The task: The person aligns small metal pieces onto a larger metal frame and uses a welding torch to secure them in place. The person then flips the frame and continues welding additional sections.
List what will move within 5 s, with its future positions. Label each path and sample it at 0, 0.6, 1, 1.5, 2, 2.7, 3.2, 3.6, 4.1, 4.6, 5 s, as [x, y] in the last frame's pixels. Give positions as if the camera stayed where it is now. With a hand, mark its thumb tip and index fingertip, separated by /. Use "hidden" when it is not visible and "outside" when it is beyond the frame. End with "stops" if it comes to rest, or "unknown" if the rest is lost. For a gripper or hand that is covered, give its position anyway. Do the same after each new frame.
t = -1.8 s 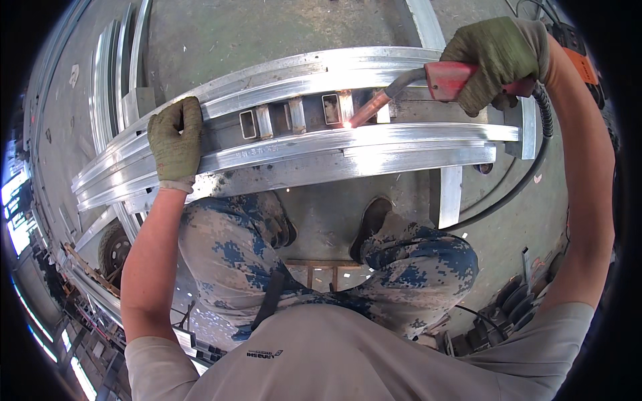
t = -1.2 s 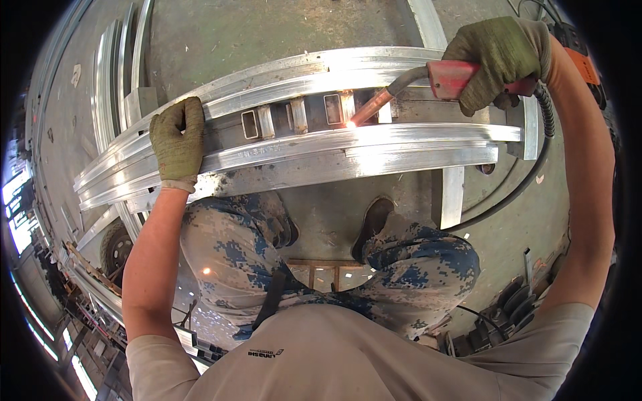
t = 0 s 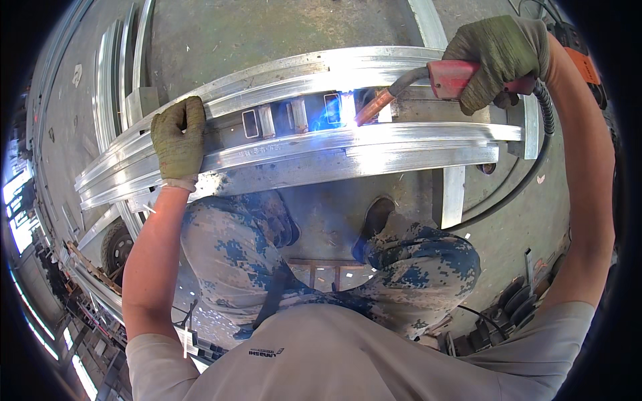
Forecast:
red-handled welding torch: [447, 79] [439, 76] [449, 80] [447, 74] [467, 79] [460, 81] [464, 85] [464, 82] [473, 88] [453, 76] [466, 78]
left hand: [200, 105]/[198, 106] [195, 107]/[191, 110] [196, 107]/[194, 109] [199, 106]/[196, 109] [196, 110]/[191, 110] [193, 110]/[192, 112] [193, 108]/[192, 113] [192, 108]/[191, 111] [191, 105]/[192, 113] [188, 103]/[191, 114] [187, 108]/[184, 110]
right hand: [472, 101]/[459, 76] [469, 98]/[454, 74] [468, 106]/[451, 77] [468, 110]/[461, 84] [489, 110]/[483, 83] [486, 109]/[475, 85] [489, 112]/[476, 89] [489, 110]/[475, 90] [490, 117]/[480, 105] [484, 119]/[474, 110] [482, 113]/[469, 103]

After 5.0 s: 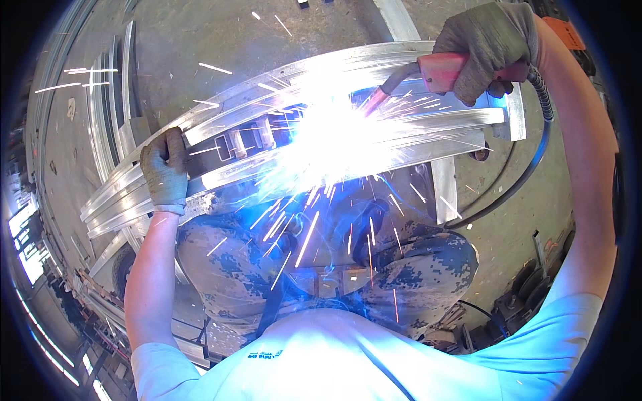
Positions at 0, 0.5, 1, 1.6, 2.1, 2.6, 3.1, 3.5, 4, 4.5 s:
red-handled welding torch: [437, 72] [442, 76] [448, 78] [437, 36] outside [487, 36] [488, 5] [442, 68] [433, 80] [434, 86]
left hand: [177, 133]/[176, 134] [178, 130]/[180, 134] [182, 129]/[185, 134] [180, 128]/[179, 130] [187, 109]/[188, 114] [188, 118]/[185, 115] [209, 112]/[207, 118] [216, 111]/[215, 117] [216, 116]/[213, 120] [215, 117]/[210, 119]
right hand: [457, 106]/[445, 97] [460, 107]/[447, 100] [474, 93]/[465, 81] [446, 73]/[441, 52] [484, 12]/[477, 5] outside [488, 24]/[487, 29] [447, 81]/[446, 87] [438, 90]/[436, 96] [437, 99]/[432, 102]

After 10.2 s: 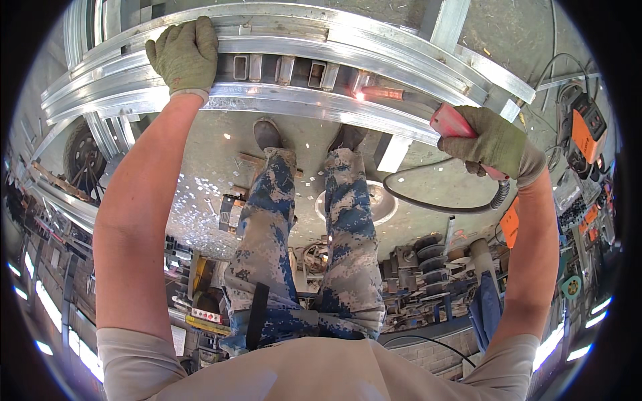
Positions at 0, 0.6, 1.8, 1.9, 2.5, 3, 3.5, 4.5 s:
red-handled welding torch: [449, 122] [446, 125] [445, 132] [444, 132] [448, 127] [445, 165] [351, 162] [359, 166]
left hand: [209, 27]/[199, 21] [210, 26]/[200, 21] [209, 27]/[201, 21] [210, 26]/[201, 21] [208, 23]/[201, 23] [218, 16]/[210, 21] [210, 14]/[203, 14] [214, 128]/[222, 109]
right hand: [446, 146]/[446, 135] [442, 150]/[441, 135] [441, 151]/[437, 136] [440, 151]/[436, 136] [438, 147]/[436, 135] [415, 163]/[427, 142] [329, 159]/[347, 142] [334, 169]/[353, 148]

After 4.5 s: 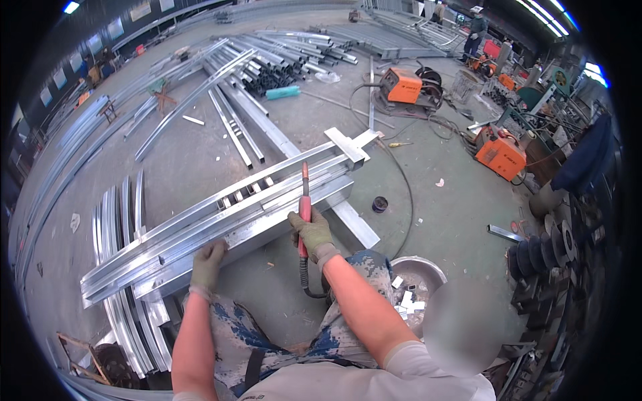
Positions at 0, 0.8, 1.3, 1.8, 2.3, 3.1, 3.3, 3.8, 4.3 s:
red-handled welding torch: [305, 209] [466, 135] [379, 242] hidden hidden hidden hidden hidden hidden
left hand: [220, 244]/[224, 243] [224, 245]/[227, 246] [230, 247]/[233, 246] [230, 250]/[231, 250] [231, 251]/[232, 250] [218, 237]/[222, 236] [195, 225]/[201, 224] [186, 230]/[195, 240] [187, 239]/[192, 249]
right hand: [290, 214]/[296, 209] [446, 138]/[447, 138] [369, 249]/[374, 249] [355, 275]/[355, 279] [358, 277]/[356, 279] [356, 216]/[359, 205] [338, 218]/[340, 203] [308, 214]/[310, 199] [297, 202]/[300, 181]

